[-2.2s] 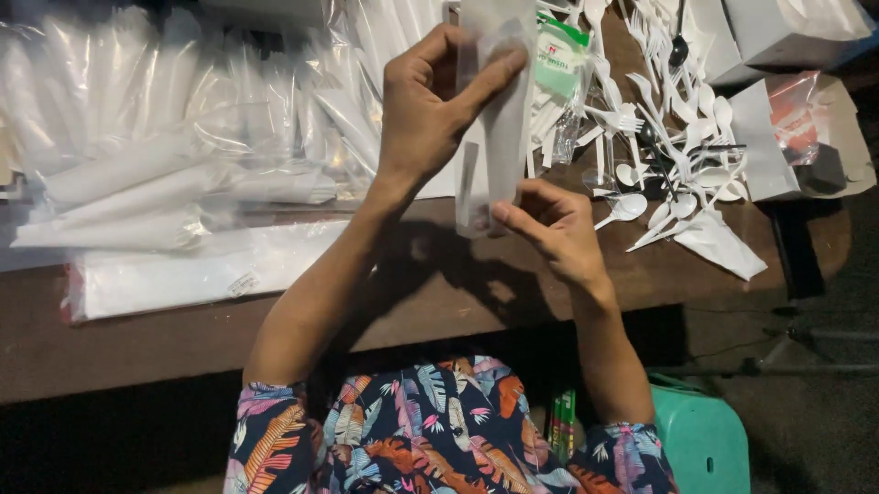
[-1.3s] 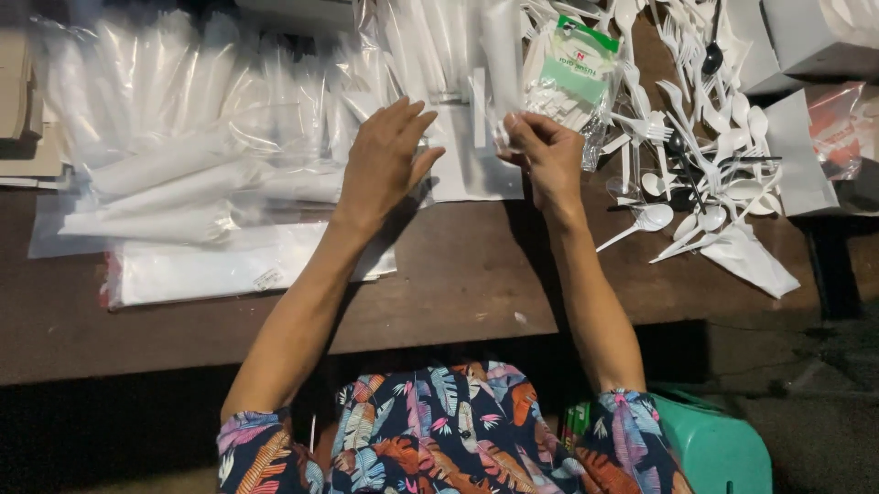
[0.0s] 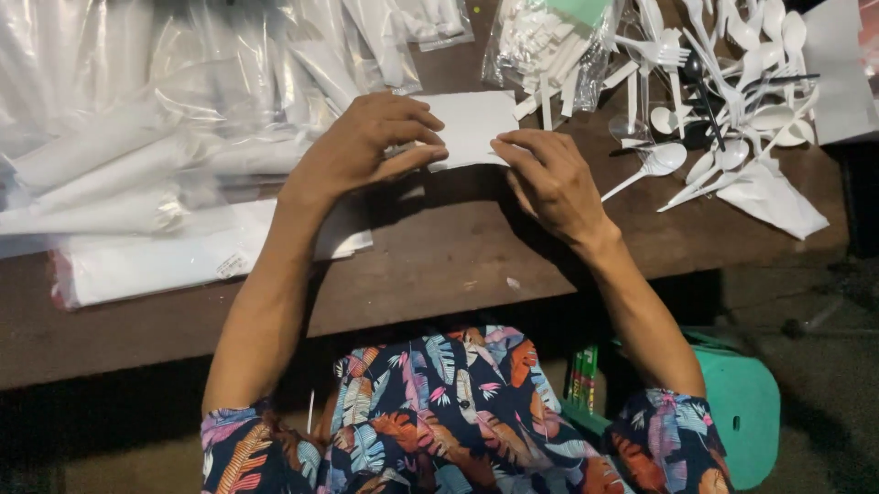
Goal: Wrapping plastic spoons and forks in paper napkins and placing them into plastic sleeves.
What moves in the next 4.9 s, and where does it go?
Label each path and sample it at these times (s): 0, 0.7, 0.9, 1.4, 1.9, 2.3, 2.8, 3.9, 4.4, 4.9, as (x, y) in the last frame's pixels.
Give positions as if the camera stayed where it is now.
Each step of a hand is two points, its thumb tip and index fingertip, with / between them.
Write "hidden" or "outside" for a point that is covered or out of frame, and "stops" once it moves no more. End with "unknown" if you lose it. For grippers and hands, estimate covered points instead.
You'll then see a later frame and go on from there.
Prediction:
white paper napkin: (467, 129) (482, 214) (483, 214) (486, 221) (479, 217) stops
white plastic spoon: hidden hidden hidden hidden hidden hidden (764, 24) (644, 100) (587, 113) (470, 181)
white plastic fork: (646, 49) (646, 49) (646, 49) (646, 49) (646, 49) (643, 58) (716, 11) (641, 104) (587, 113) (473, 185)
left hand: (443, 155)/(440, 146) (492, 240)/(488, 165) (489, 252)/(488, 165) (481, 281)/(489, 167) (625, 83)/(654, 55) (621, 54)/(641, 38) (719, 49)/(710, 31) (673, 98)/(648, 92) (608, 71)/(598, 83) (446, 142)/(439, 140)
right hand: (511, 162)/(498, 144) (483, 252)/(490, 189) (480, 256)/(492, 188) (661, 95)/(667, 74) (673, 91)/(714, 47) (680, 90)/(687, 82) (740, 61)/(762, 48) (644, 137)/(634, 110) (597, 154)/(589, 137) (517, 175)/(510, 161)

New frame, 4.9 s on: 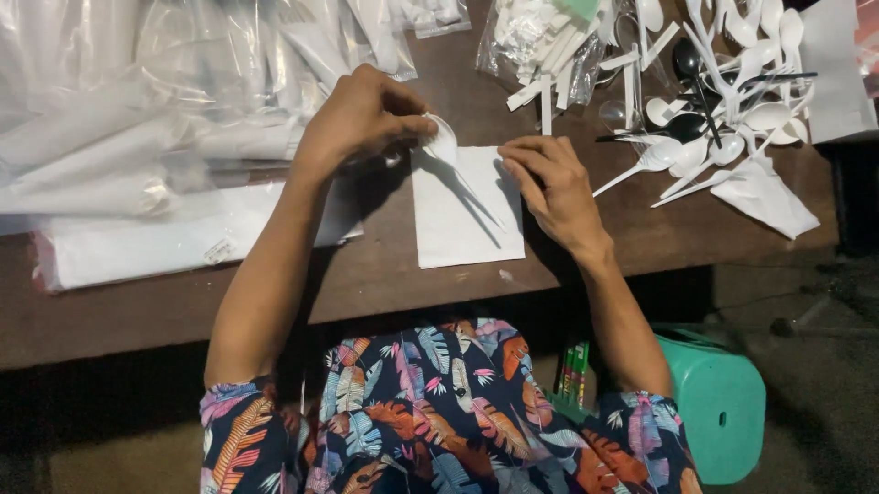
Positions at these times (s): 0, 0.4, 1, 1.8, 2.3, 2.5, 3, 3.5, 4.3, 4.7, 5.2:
white paper napkin: (468, 206) (474, 187) (475, 187) (464, 184) (470, 183) (469, 178) (482, 179) (482, 159) (474, 134) (486, 138) (469, 127)
white plastic spoon: (459, 170) (463, 176) (461, 167) hidden hidden hidden hidden (466, 131) (468, 108) (483, 109) (459, 113)
white plastic fork: (461, 174) (466, 180) (462, 169) hidden hidden hidden hidden (463, 131) (466, 105) (480, 106) (456, 110)
left hand: (435, 130)/(428, 128) (432, 139)/(427, 132) (428, 139)/(427, 132) (462, 182)/(441, 94) (464, 182)/(459, 132) (459, 183)/(453, 145) (467, 174)/(454, 140) (470, 157)/(462, 73) (489, 130)/(478, 126) (466, 139)/(477, 99) (470, 120)/(480, 89)
right hand: (507, 166)/(500, 151) (505, 148)/(506, 120) (494, 161)/(505, 131) (456, 217)/(457, 192) (476, 191)/(488, 185) (476, 190)/(484, 183) (508, 203)/(504, 176) (502, 167)/(504, 151) (509, 149)/(511, 140) (513, 150)/(510, 150) (497, 151)/(495, 146)

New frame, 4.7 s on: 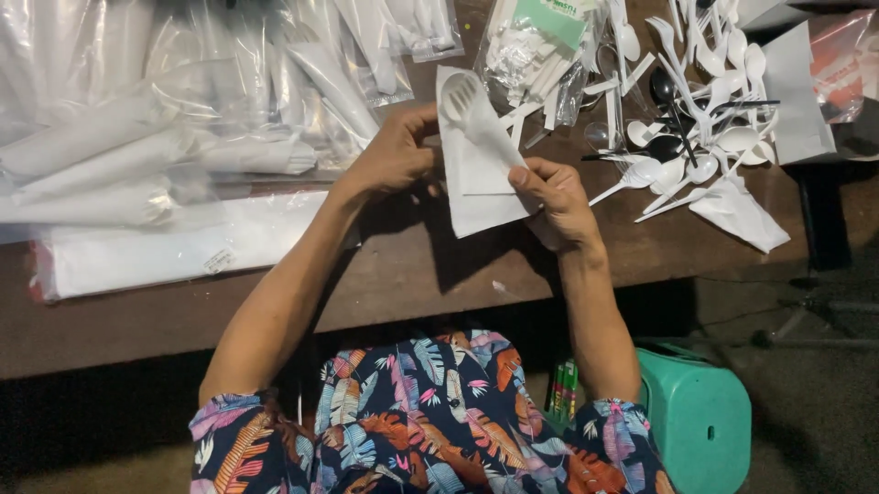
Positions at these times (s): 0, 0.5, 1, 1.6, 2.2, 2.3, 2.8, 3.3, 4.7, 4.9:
white paper napkin: (481, 158) (465, 148) (462, 123) (456, 101) (478, 124) (475, 127) (460, 133) (461, 147) (459, 142) (466, 157)
white plastic spoon: (479, 130) (457, 134) (449, 117) (436, 104) (460, 124) (460, 126) (458, 133) (458, 140) (453, 129) (462, 146)
white plastic fork: (477, 128) (454, 131) (444, 114) (431, 102) (458, 123) (458, 125) (456, 132) (458, 139) (450, 123) (461, 142)
left hand: (464, 158)/(474, 122) (469, 140)/(478, 113) (456, 109)/(458, 110) (443, 91)/(439, 96) (467, 123)/(457, 120) (469, 130)/(459, 125) (474, 128)/(467, 122) (481, 131)/(473, 132) (454, 120)/(446, 108) (467, 143)/(450, 120)
right hand: (507, 169)/(504, 169) (492, 170)/(490, 165) (491, 165)/(512, 152) (523, 159)/(543, 118) (513, 133)/(500, 157) (511, 131)/(501, 160) (486, 162)/(489, 132) (468, 172)/(473, 136) (506, 205)/(499, 185) (480, 189)/(486, 162)

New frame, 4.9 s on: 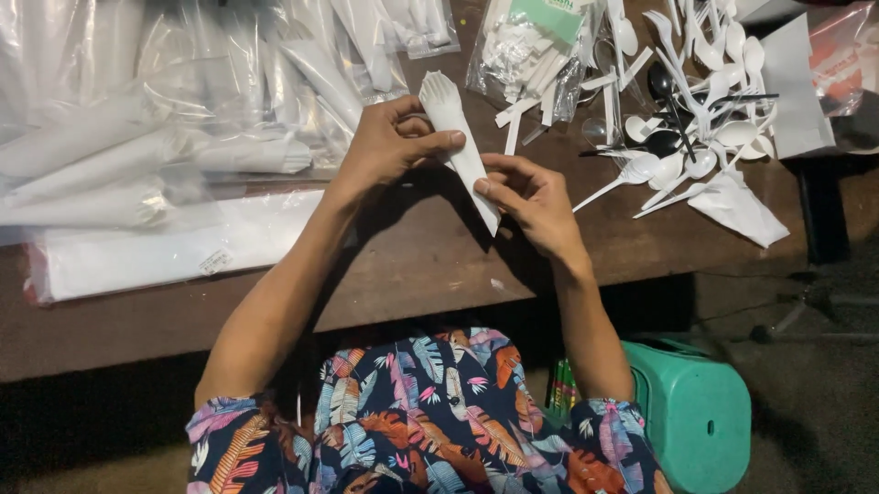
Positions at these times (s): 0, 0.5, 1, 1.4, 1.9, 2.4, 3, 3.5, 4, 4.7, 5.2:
white paper napkin: (463, 154) (470, 176) (475, 182) (474, 184) (467, 179) (467, 179) (467, 179) (467, 179) (474, 183) (502, 135) (583, 70)
white plastic spoon: (459, 143) (465, 170) (461, 171) (457, 172) (453, 173) hidden hidden hidden hidden (500, 118) (608, 55)
white plastic fork: (457, 139) (462, 166) (456, 164) (450, 163) (443, 160) (443, 160) (443, 160) hidden hidden (501, 118) (613, 52)
clear plastic sleeve: hidden hidden hidden hidden (292, 222) (295, 219) (359, 200) (391, 196) (382, 181) (377, 185) (394, 190)
left hand: (464, 140)/(446, 116) (452, 144)/(422, 109) (468, 173)/(473, 162) (466, 162)/(466, 151) (344, 145)/(350, 138) (349, 203)/(348, 176) (397, 164)/(402, 156) (430, 171)/(426, 142) (408, 150)/(408, 140) (407, 160)/(404, 147) (423, 174)/(420, 158)
right hand: (478, 186)/(483, 158) (486, 198)/(484, 185) (488, 199)/(489, 179) (476, 200)/(488, 183) (327, 214)/(333, 178) (358, 181)/(346, 175) (428, 164)/(428, 155) (462, 149)/(474, 142) (465, 178)/(478, 161) (491, 144)/(509, 122) (590, 75)/(611, 51)

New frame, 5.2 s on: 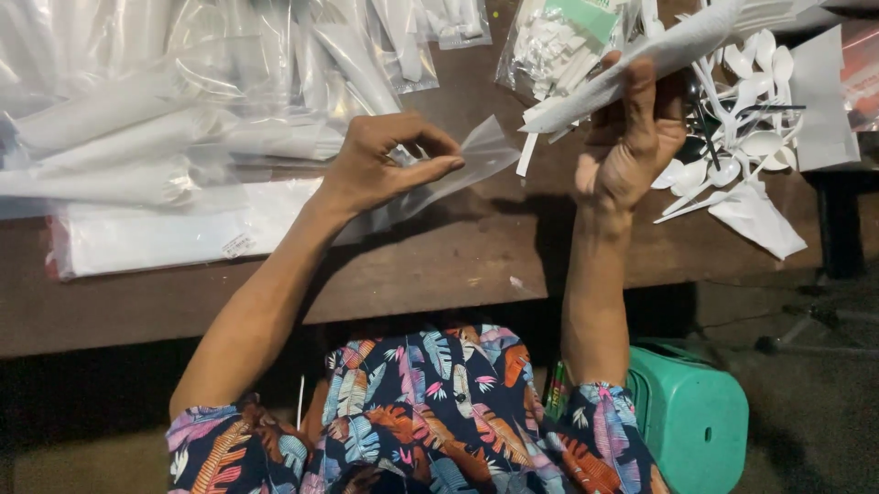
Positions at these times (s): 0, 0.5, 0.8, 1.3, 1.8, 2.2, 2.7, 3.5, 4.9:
white paper napkin: (632, 71) (552, 88) (532, 97) (487, 131) (478, 158) (497, 151) (525, 156) (479, 199) (469, 201)
white plastic spoon: (657, 58) (580, 68) (554, 77) (511, 111) hidden hidden hidden hidden hidden
white plastic fork: (662, 55) (585, 65) (560, 74) (517, 108) hidden hidden hidden hidden (480, 198)
clear plastic sleeve: (429, 182) (418, 185) (419, 185) (423, 180) (441, 182) (476, 168) (516, 159) (475, 198) (476, 198)
paper-wrapped toothpick: (527, 151) (527, 151) (527, 151) (527, 151) (527, 151) (527, 151) (527, 151) (527, 151) (600, 160)
left hand: (458, 168)/(457, 152) (457, 156)/(441, 143) (468, 163)/(445, 101) (471, 159)/(474, 148) (495, 171)/(494, 140) (531, 165)/(531, 120) (545, 181)/(553, 135) (508, 194)/(513, 173) (513, 185)/(521, 156)
right hand: (639, 76)/(660, 53) (554, 96)/(565, 67) (526, 103)/(537, 82) (504, 121)/(514, 94) (525, 124)/(542, 104) (550, 145)/(565, 132) (546, 171)/(547, 168) (554, 189)/(564, 198) (621, 162)/(633, 155)

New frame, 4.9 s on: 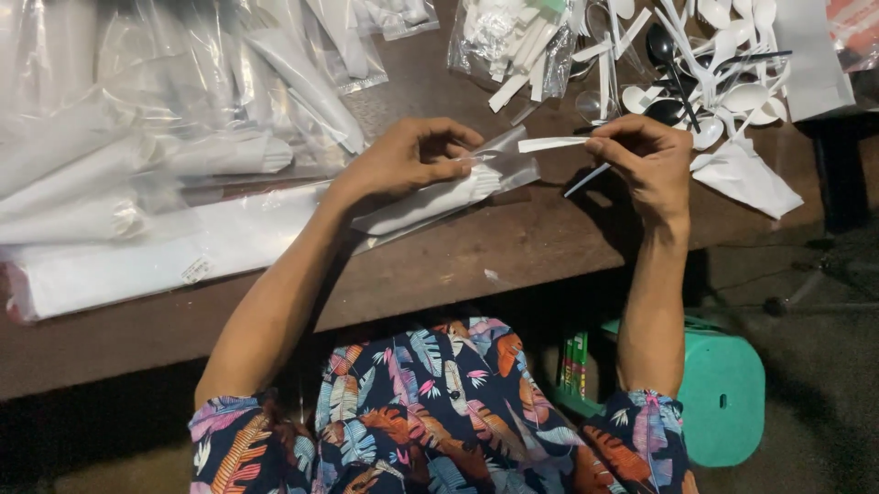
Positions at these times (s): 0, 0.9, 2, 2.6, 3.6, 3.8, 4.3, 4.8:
white paper napkin: (426, 200) (428, 203) (480, 148) (515, 138) (458, 75) (446, 98) (418, 94) (341, 18)
clear plastic sleeve: (433, 196) (436, 197) (488, 134) (522, 115) (459, 60) (443, 78) (412, 87) (340, 13)
paper-wrapped toothpick: (554, 143) (511, 143) hidden hidden hidden hidden (414, 169) hidden
left hand: (470, 178)/(477, 147) (471, 178)/(479, 142) (474, 140)/(472, 87) (490, 186)/(494, 163) (478, 151)/(463, 126) (459, 113)/(448, 100) (414, 89)/(411, 89) (343, 77)/(330, 32)
right hand: (586, 139)/(598, 130) (546, 135)/(561, 119) (519, 89)/(580, 21) (543, 66)/(602, 1) (466, 161)/(464, 164) (456, 165)/(460, 177) (447, 158)/(448, 165) (353, 60)/(372, 84)

